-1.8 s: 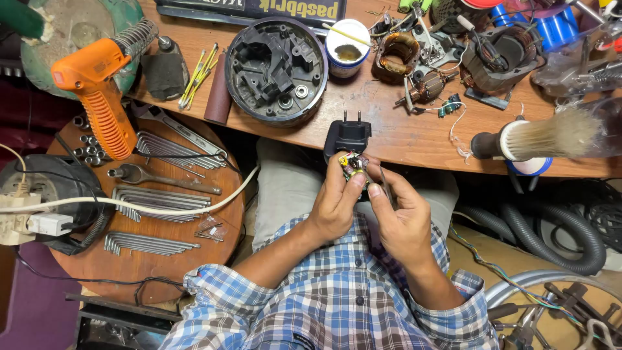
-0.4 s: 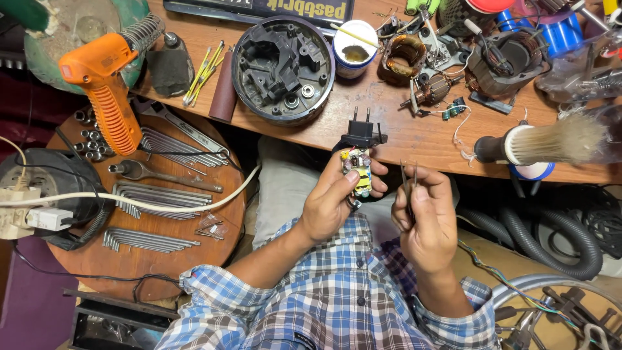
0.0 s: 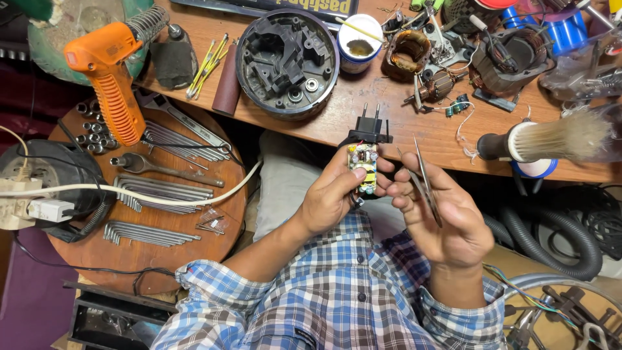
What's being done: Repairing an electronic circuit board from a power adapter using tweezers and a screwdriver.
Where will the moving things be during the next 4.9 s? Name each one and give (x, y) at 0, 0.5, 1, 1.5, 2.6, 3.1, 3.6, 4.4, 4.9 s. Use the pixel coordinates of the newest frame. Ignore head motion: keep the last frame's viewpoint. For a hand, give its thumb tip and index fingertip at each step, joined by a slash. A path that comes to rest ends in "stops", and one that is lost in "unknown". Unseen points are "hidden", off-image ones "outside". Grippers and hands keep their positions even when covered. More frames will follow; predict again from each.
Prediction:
metal tweezers: (428, 185) (439, 187) (447, 202) (432, 207) (412, 212) (397, 217) (396, 224) (402, 212) (422, 205)
left hand: (362, 171)/(375, 149) (367, 176)/(380, 154) (373, 180)/(382, 163) (372, 185)/(381, 165) (370, 184)/(372, 163) (365, 181)/(369, 162) (371, 188)/(376, 169) (375, 182)/(375, 158) (375, 185)/(380, 161)
right hand: (444, 211)/(409, 159) (434, 190)/(419, 173) (439, 198)/(417, 186) (409, 199)/(409, 188) (387, 195)/(386, 191) (384, 199)/(377, 200) (387, 213)/(376, 215) (390, 197)/(385, 197) (401, 193)/(401, 191)

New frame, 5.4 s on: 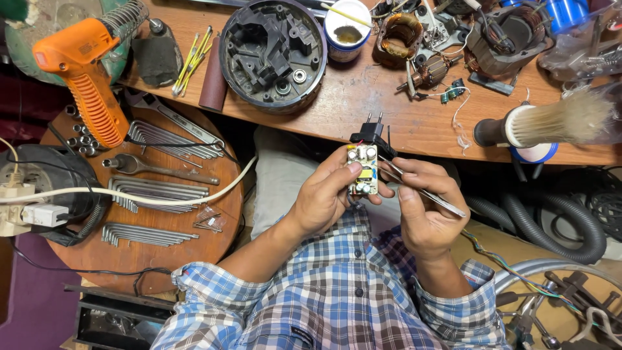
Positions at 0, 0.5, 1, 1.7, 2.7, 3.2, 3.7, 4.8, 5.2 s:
metal tweezers: (426, 192) (427, 183) (434, 176) (413, 168) (399, 170) (410, 164) (414, 163) (405, 161) (411, 165)
left hand: (358, 166)/(375, 148) (366, 171)/(374, 146) (360, 169)/(377, 153) (361, 171)/(375, 156) (362, 184)/(368, 156) (365, 185)/(372, 157) (366, 183)/(372, 156) (363, 187)/(365, 156) (364, 188)/(366, 159)
right hand: (405, 185)/(411, 180) (403, 181)/(413, 173) (419, 172)/(407, 164) (396, 171)/(398, 162) (380, 172)/(384, 168) (392, 168)/(394, 166) (397, 165)/(401, 163) (386, 165)/(386, 162) (394, 168)/(396, 165)

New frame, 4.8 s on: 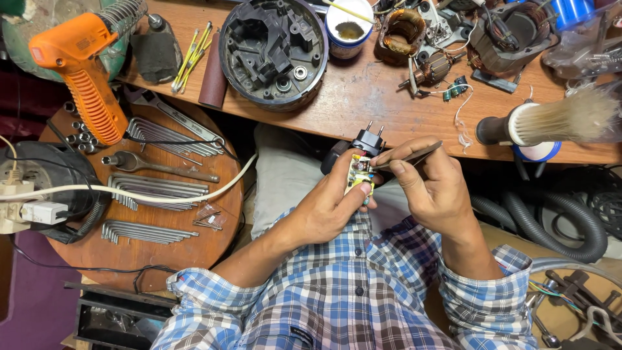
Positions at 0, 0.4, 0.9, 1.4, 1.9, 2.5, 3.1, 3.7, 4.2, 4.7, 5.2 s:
metal tweezers: (410, 158) (416, 163) (420, 167) (418, 156) (428, 158) (424, 162) (425, 160) (427, 163) (431, 174) (428, 196) (428, 188)
right hand: (391, 163)/(391, 159) (399, 166)/(401, 163) (402, 167)/(404, 166) (397, 158)/(397, 155) (416, 160)/(415, 156) (404, 163)/(406, 159) (412, 163)/(413, 158) (409, 162)/(412, 158) (412, 171)/(414, 169) (406, 190)/(411, 188) (409, 183)/(412, 182)

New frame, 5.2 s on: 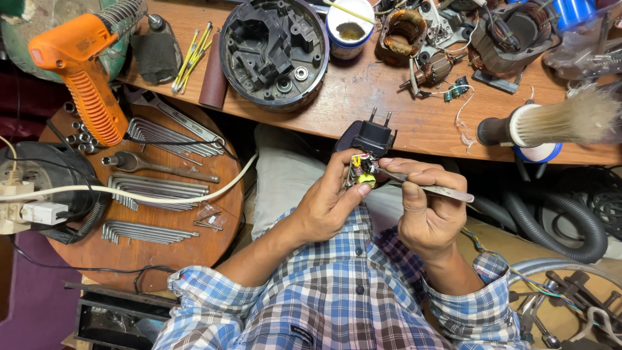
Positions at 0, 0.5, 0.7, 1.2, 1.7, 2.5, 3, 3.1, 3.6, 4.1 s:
metal tweezers: (428, 188) (428, 186) (431, 179) (421, 175) (434, 175) (420, 169) (416, 161) (414, 158) (411, 153) (445, 151)
right hand: (409, 182)/(412, 182) (410, 181)/(413, 180) (414, 178)/(415, 178) (410, 175)/(410, 172) (415, 174)/(418, 171) (405, 165)/(405, 165) (398, 162)/(397, 160) (396, 162)/(396, 160) (397, 158)/(395, 152) (438, 152)/(439, 146)

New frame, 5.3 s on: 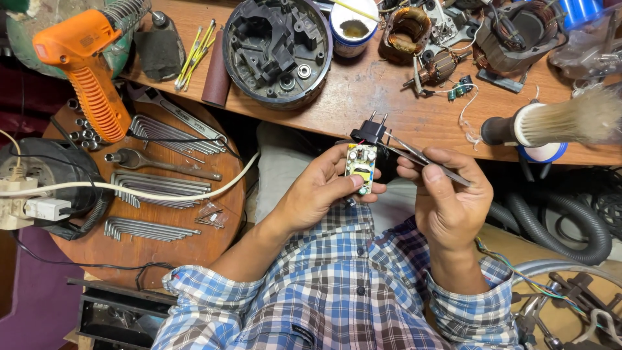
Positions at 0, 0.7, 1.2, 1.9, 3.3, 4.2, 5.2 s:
metal tweezers: (431, 164) (403, 169) (408, 158) (400, 167) (398, 170) (395, 180) (386, 179)
left hand: (362, 181)/(369, 151) (363, 183)/(366, 145) (360, 179)/(362, 142) (363, 181)/(362, 140) (370, 179)/(358, 134) (367, 176)/(352, 147) (358, 170)/(346, 159)
right hand: (427, 170)/(431, 157) (410, 184)/(429, 189) (410, 166)/(415, 140) (395, 167)/(385, 151) (387, 169)/(381, 147) (384, 175)/(380, 153) (374, 174)/(373, 152)

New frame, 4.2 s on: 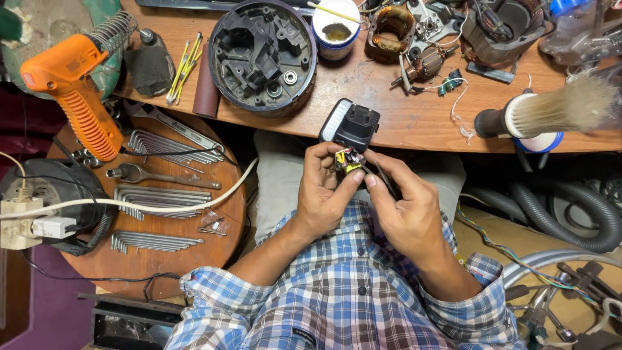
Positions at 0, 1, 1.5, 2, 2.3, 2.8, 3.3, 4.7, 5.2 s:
left hand: (358, 175)/(341, 148) (349, 170)/(336, 160) (348, 170)/(336, 156) (348, 168)/(335, 155) (349, 169)/(336, 153) (346, 169)/(332, 152) (351, 168)/(336, 154) stops

